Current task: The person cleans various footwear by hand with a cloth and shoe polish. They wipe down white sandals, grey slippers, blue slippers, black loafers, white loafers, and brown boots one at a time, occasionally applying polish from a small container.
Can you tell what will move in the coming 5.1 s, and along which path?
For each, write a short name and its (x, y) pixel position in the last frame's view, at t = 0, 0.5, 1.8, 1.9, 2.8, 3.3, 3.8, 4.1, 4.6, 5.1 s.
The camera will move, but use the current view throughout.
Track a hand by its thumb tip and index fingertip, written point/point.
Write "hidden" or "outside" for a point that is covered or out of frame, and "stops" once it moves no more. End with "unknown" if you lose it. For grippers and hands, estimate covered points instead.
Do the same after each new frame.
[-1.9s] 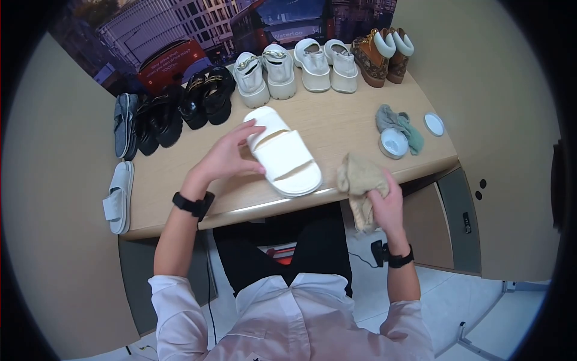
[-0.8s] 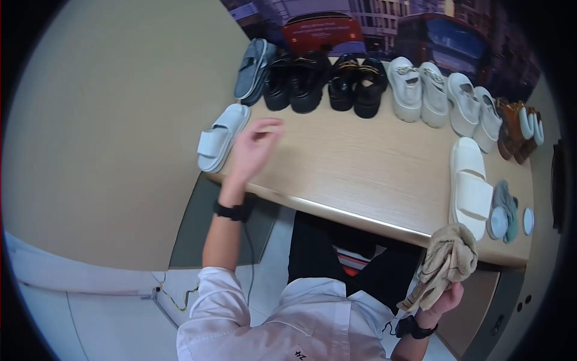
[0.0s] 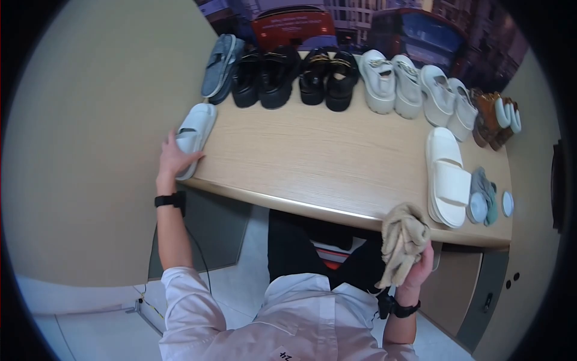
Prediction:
beige cloth: (403, 240) (400, 236) (421, 201) (421, 201) (421, 201) (421, 201) (421, 201) (421, 201) (378, 181) (406, 196)
light blue slipper: (199, 124) (280, 129) (356, 139) (355, 137) (420, 118) (384, 158) (307, 176) (270, 168) (270, 162) (318, 160)
light blue slipper: (188, 148) (251, 155) (324, 160) (321, 161) (295, 162) (331, 165) (398, 192) stops
left hand: (199, 154)/(171, 128) (257, 178)/(232, 118) (324, 181)/(312, 116) (325, 182)/(315, 112) (260, 180)/(273, 130) (306, 142)/(346, 121) (293, 186)/(288, 124) (263, 161)/(258, 126) (266, 142)/(251, 130) (317, 143)/(299, 125)
right hand: (428, 242)/(415, 223) (428, 223)/(405, 214) (355, 164)/(378, 132) (348, 161)/(376, 127) (441, 133)/(465, 100) (415, 171)/(421, 120) (328, 176)/(315, 130) (309, 155)/(310, 114) (373, 193)/(390, 157) (396, 193)/(415, 169)

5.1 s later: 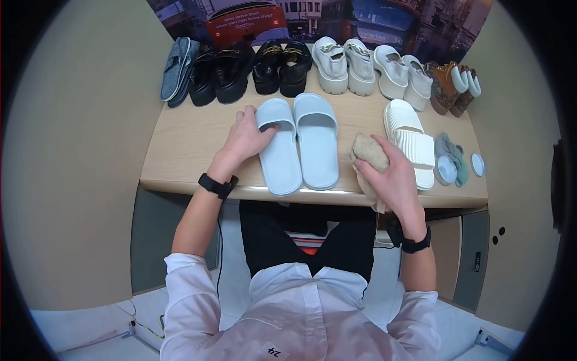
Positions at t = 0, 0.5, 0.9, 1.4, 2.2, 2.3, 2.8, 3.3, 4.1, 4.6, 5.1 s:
beige cloth: (369, 161) (379, 170) (374, 169) (384, 124) (343, 92) (314, 70) (293, 78) (281, 115) (346, 90) (293, 139) (329, 134)
light blue slipper: (279, 146) (305, 142) (293, 136) (289, 141) (281, 122) (286, 123) (277, 118) (264, 111) (248, 115) (253, 113) (259, 114)
left hand: (275, 128)/(256, 115) (300, 127)/(275, 127) (285, 115)/(273, 119) (281, 138)/(282, 117) (281, 121)/(273, 94) (290, 120)/(280, 91) (287, 116)/(271, 87) (257, 108)/(256, 91) (232, 107)/(244, 95) (238, 97)/(247, 89) (240, 117)/(236, 106)
right hand: (359, 162)/(375, 137) (366, 172)/(380, 151) (360, 174)/(375, 150) (375, 122)/(389, 92) (344, 92)/(346, 64) (318, 79)/(315, 52) (301, 98)/(293, 69) (296, 131)/(279, 107) (350, 98)/(345, 66) (295, 156)/(285, 125) (311, 130)/(324, 106)

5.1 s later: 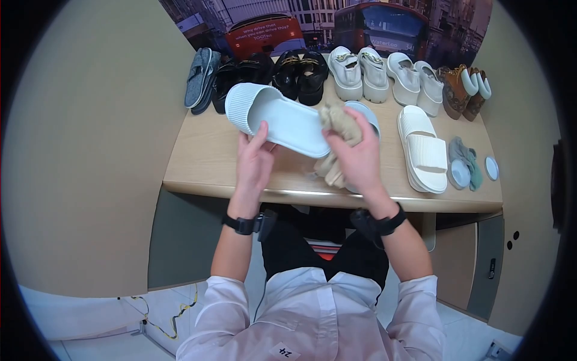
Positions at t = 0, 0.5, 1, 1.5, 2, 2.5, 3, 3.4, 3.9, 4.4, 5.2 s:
beige cloth: (339, 135) (332, 98) (300, 126) (280, 163) (322, 157) (341, 134) (376, 120) (394, 143) (398, 155) (410, 154) (376, 132)
light blue slipper: (278, 120) (292, 148) (268, 110) (245, 117) (266, 127) (282, 142) (276, 151) (278, 150) (280, 134) stops
light blue slipper: (366, 120) (366, 120) (366, 120) (366, 120) (366, 120) (366, 120) (366, 120) (366, 120) (366, 120) (362, 149) (335, 141)
left hand: (260, 122)/(256, 113) (289, 144)/(290, 136) (261, 102)/(269, 101) (233, 121)/(244, 110) (250, 136)/(266, 129) (258, 150)/(247, 132) (270, 143)/(262, 141) (275, 139)/(257, 148) (283, 123)/(266, 121) (356, 140)/(334, 132) (316, 142)/(335, 130)
right hand: (325, 134)/(337, 112) (326, 107)/(322, 82) (299, 144)/(299, 117) (290, 182)/(275, 154) (302, 147)/(310, 142) (315, 106)/(317, 114) (366, 93)/(364, 94) (390, 117)/(385, 114) (397, 137)/(392, 133) (413, 134)/(404, 130) (367, 126)/(374, 110)

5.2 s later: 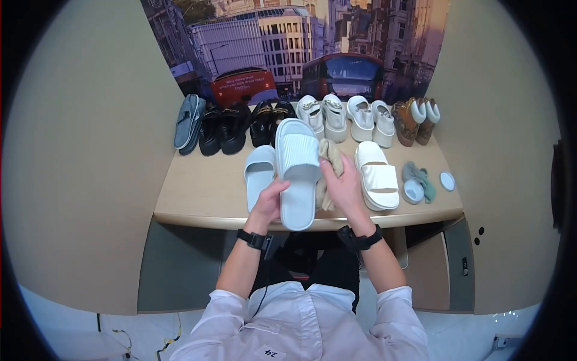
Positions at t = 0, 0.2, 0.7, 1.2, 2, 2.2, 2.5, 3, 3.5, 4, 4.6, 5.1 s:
beige cloth: (329, 166) (324, 171) (309, 146) (307, 126) (315, 143) (332, 167) (308, 163) (328, 187) (318, 131) (312, 180) (357, 155) (341, 130)
light blue slipper: (298, 174) (291, 177) (289, 164) (291, 151) (295, 166) (294, 154) (296, 149) (282, 147) (289, 169) (270, 152) (318, 175) (308, 174)
left hand: (284, 176)/(300, 167) (262, 165)/(297, 164) (272, 155)/(297, 153) (283, 146)/(287, 135) (270, 154)/(297, 156) (269, 146)/(306, 146) (275, 145)/(303, 145) (277, 147)/(291, 142) (278, 167)/(286, 157) (263, 144)/(270, 142) (256, 138)/(264, 130) (301, 162)/(305, 164)
right hand: (321, 162)/(328, 150) (321, 161)/(325, 150) (303, 159)/(302, 143) (310, 127)/(312, 114) (310, 156)/(311, 140) (332, 164)/(333, 151) (305, 174)/(306, 158) (330, 189)/(330, 174) (319, 128)/(321, 116) (305, 188)/(312, 170) (350, 155)/(345, 139) (342, 131)/(345, 119)

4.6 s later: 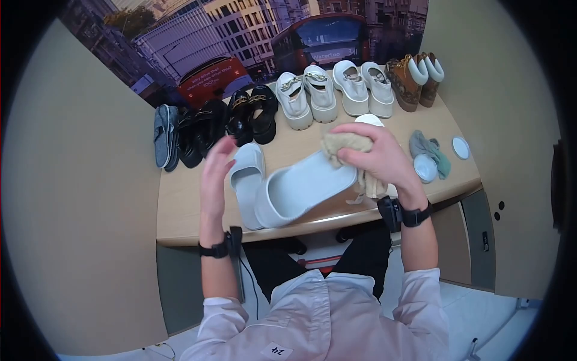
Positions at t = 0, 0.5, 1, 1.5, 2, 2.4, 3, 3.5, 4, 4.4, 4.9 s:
beige cloth: (352, 152) (324, 124) (310, 170) (345, 146) (333, 146) (327, 159) (351, 199) (363, 199) (349, 198) (338, 207) (344, 206)
light blue slipper: (304, 188) (295, 180) (268, 148) (282, 153) (301, 203) (289, 179) (282, 173) (297, 174) (292, 183) stops
left hand: (223, 156)/(233, 139) (285, 168)/(291, 165) (248, 141)/(262, 137) (224, 152)/(228, 143) (287, 194)/(295, 177) (280, 170)/(283, 160) (271, 167)/(273, 161) (285, 175)/(276, 165) (285, 188)/(270, 173) (275, 190)/(262, 180) (257, 193)/(253, 182)
right hand: (342, 154)/(332, 132) (325, 126)/(327, 106) (304, 182)/(306, 159) (341, 150)/(342, 120) (330, 152)/(317, 127) (322, 147)/(325, 132) (352, 177)/(347, 168) (365, 180)/(363, 167) (345, 192)/(354, 168) (334, 202)/(339, 171) (336, 208)/(346, 182)

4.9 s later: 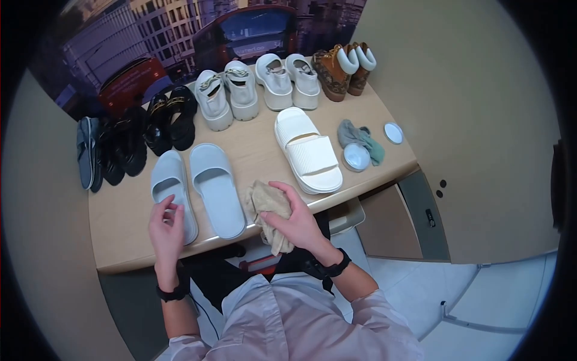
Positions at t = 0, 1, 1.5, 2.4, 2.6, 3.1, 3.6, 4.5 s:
beige cloth: (270, 212) (246, 195) (263, 182) (263, 182) (263, 182) (263, 182) (263, 182) (264, 192)
light blue slipper: (171, 191) (167, 203) (168, 204) (161, 218) (158, 219) (163, 215) (164, 216) (147, 204)
light blue slipper: (217, 190) (217, 190) (216, 191) (198, 184) (197, 190) (192, 191) (187, 195) (192, 204)
left hand: (179, 209)/(172, 197) (161, 209)/(143, 201) (162, 191)/(153, 162) (161, 206)/(147, 216) (167, 227)/(130, 208) (173, 238)/(147, 197) (150, 216)/(136, 204) (115, 196)/(124, 189)
right hand: (262, 216)/(270, 185) (242, 191)/(247, 155) (213, 181)/(194, 150) (184, 172)/(202, 133) (183, 185)/(206, 150) (173, 191)/(197, 180) (177, 189)/(194, 161) (261, 205)/(263, 168)

